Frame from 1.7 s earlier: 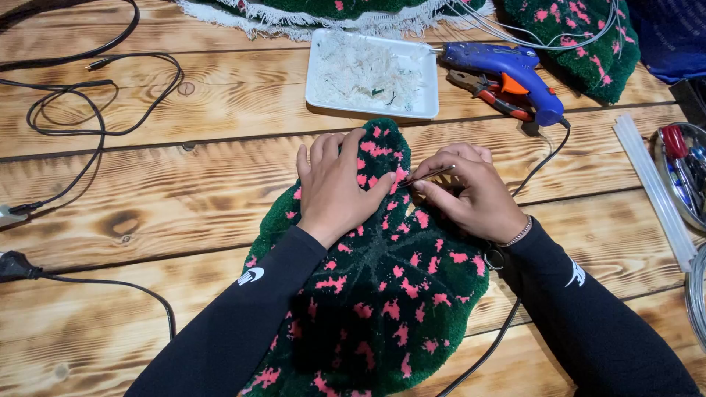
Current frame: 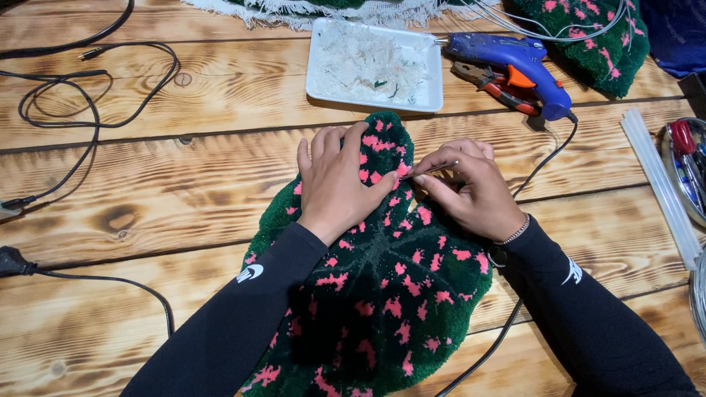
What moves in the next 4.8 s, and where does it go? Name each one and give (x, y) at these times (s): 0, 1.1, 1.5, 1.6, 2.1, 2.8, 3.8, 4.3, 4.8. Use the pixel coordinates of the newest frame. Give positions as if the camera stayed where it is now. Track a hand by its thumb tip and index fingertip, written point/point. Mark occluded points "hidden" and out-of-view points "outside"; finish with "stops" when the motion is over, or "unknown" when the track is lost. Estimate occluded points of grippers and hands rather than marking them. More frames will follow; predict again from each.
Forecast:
metal tweezers: (431, 171) (432, 164) (436, 146) (434, 149) (425, 159) (383, 157) stops
silver scissors: hidden hidden (472, 219) (472, 219) (472, 219) (472, 219) (464, 224) (454, 213) (459, 212)
left hand: (394, 179)/(361, 124) (394, 179)/(361, 125) (392, 178)/(361, 124) (392, 178)/(360, 124) (407, 177)/(411, 157) (394, 172)/(391, 172) (392, 169)/(381, 174) stops
right hand: (421, 183)/(421, 173) (418, 176)/(423, 166) (424, 157)/(429, 145) (421, 160)/(427, 149) (419, 177)/(422, 153) (495, 245)/(492, 213) (476, 260)/(492, 235) (469, 247)/(479, 230) (475, 246)/(485, 227)

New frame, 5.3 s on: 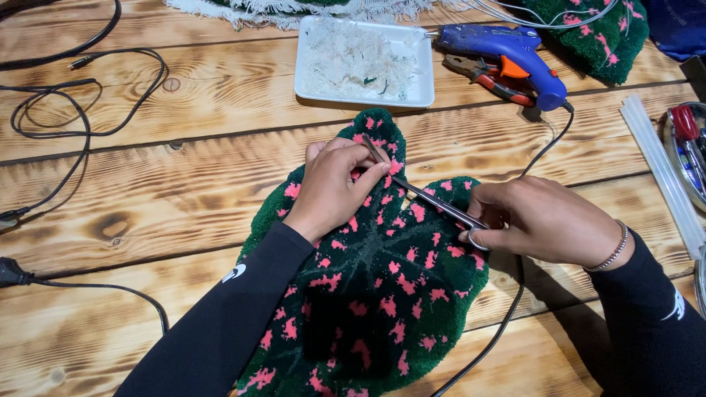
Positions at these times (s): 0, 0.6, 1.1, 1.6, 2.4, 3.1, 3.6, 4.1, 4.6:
metal tweezers: (375, 151) (374, 151) (374, 151) (374, 151) (373, 149) (369, 145) (345, 75) (349, 87) (372, 159)
left hand: (387, 168)/(379, 171) (387, 167)/(377, 173) (387, 167)/(378, 173) (387, 168)/(375, 174) (386, 168)/(375, 174) (384, 162)/(373, 170) (361, 89)/(358, 94) (365, 109)/(360, 107) (381, 174)/(370, 176)

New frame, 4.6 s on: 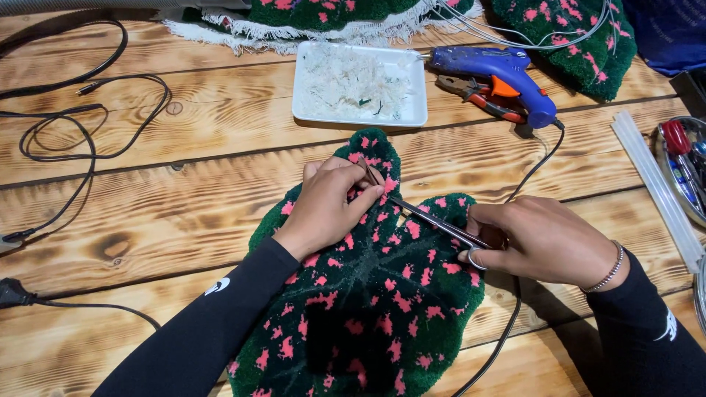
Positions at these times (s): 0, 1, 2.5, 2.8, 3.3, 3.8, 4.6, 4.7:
metal tweezers: (372, 176) (362, 165) (376, 151) (400, 175) (421, 160) (412, 171) (406, 177) (406, 178)
silver scissors: (445, 226) (436, 233) (401, 266) stops
left hand: (380, 192)/(370, 193) (376, 183)/(370, 178) (375, 178)/(379, 168) (385, 194)/(385, 184) (378, 183)/(352, 156) (375, 189)/(348, 160) stops
right hand: (464, 261)/(476, 236) (454, 264)/(469, 240) (436, 255)/(412, 235) (401, 189)/(392, 176) (411, 170)/(410, 159) (400, 184)/(403, 173) (395, 191)/(397, 179) (395, 190)/(396, 179)

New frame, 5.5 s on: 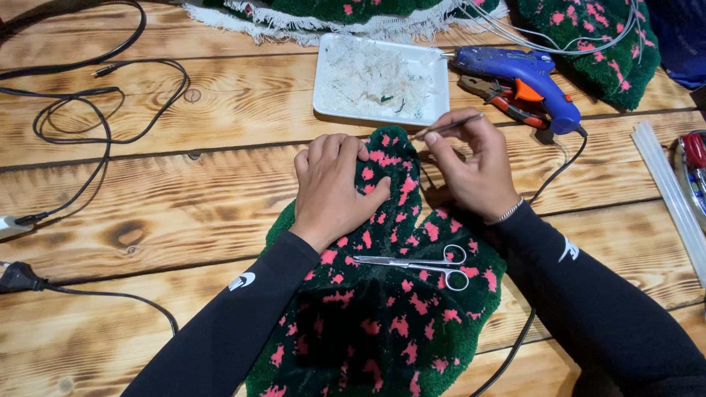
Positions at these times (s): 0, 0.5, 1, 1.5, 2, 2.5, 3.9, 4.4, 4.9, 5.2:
metal tweezers: (447, 127) (456, 102) (423, 168) (417, 171) (417, 171) (420, 168) (455, 98) (426, 177) (422, 182) (418, 185)
left hand: (387, 184)/(361, 161) (390, 183)/(360, 163) (385, 182)/(358, 161) (385, 181)/(358, 161) (385, 180)/(358, 162) (385, 180)/(358, 162) (389, 183)/(360, 162) (388, 198)/(361, 164) stops
right hand: (430, 138)/(437, 127) (438, 112)/(443, 101) (411, 181)/(413, 170) (406, 186)/(407, 173) (406, 185)/(408, 173) (407, 183)/(410, 174) (446, 110)/(452, 98) (416, 190)/(418, 178) (412, 198)/(412, 186) (408, 203)/(408, 190)

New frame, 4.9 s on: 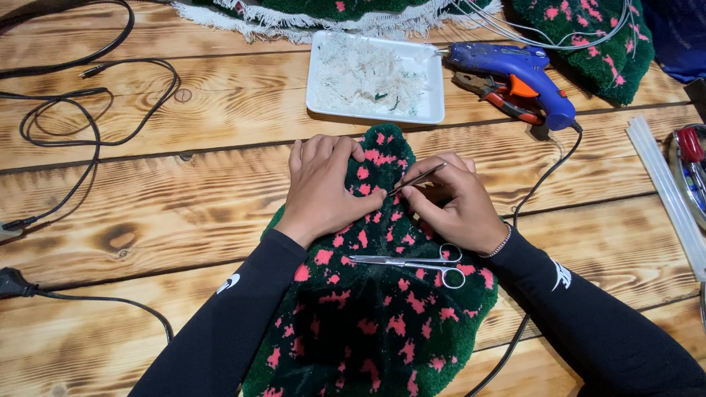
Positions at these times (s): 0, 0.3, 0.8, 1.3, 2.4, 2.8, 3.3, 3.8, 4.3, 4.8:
metal tweezers: (417, 180) (413, 183) (411, 184) (425, 174) (415, 187) (412, 190) (422, 182) (456, 94) (455, 139) (416, 198)
left hand: (381, 197)/(356, 160) (380, 197)/(356, 160) (380, 196)/(356, 161) (380, 195)/(356, 161) (385, 196)/(357, 162) (384, 197)/(357, 162) (385, 196)/(357, 163) (382, 191)/(356, 163) (380, 196)/(358, 161) (380, 215)/(362, 161)
right hand: (407, 196)/(407, 184) (403, 201)/(403, 188) (403, 199)/(403, 187) (412, 186)/(411, 176) (404, 204)/(405, 191) (401, 208)/(401, 195) (408, 197)/(406, 187) (442, 107)/(447, 98) (433, 154)/(436, 144) (406, 214)/(408, 200)

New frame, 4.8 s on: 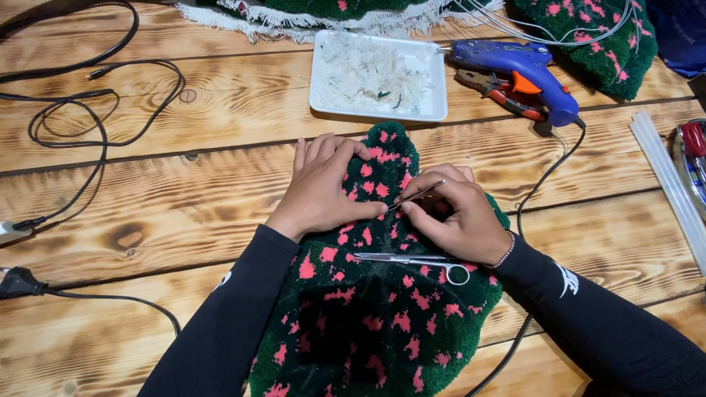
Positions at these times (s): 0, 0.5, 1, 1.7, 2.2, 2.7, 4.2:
metal tweezers: (417, 195) (412, 202) (411, 198) (422, 187) (449, 84) (428, 168) (452, 125)
right hand: (407, 212)/(408, 198) (401, 218)/(398, 206) (401, 214)/(399, 203) (409, 200)/(409, 190) (440, 98)/(444, 88) (416, 182)/(417, 169) (432, 137)/(431, 132)

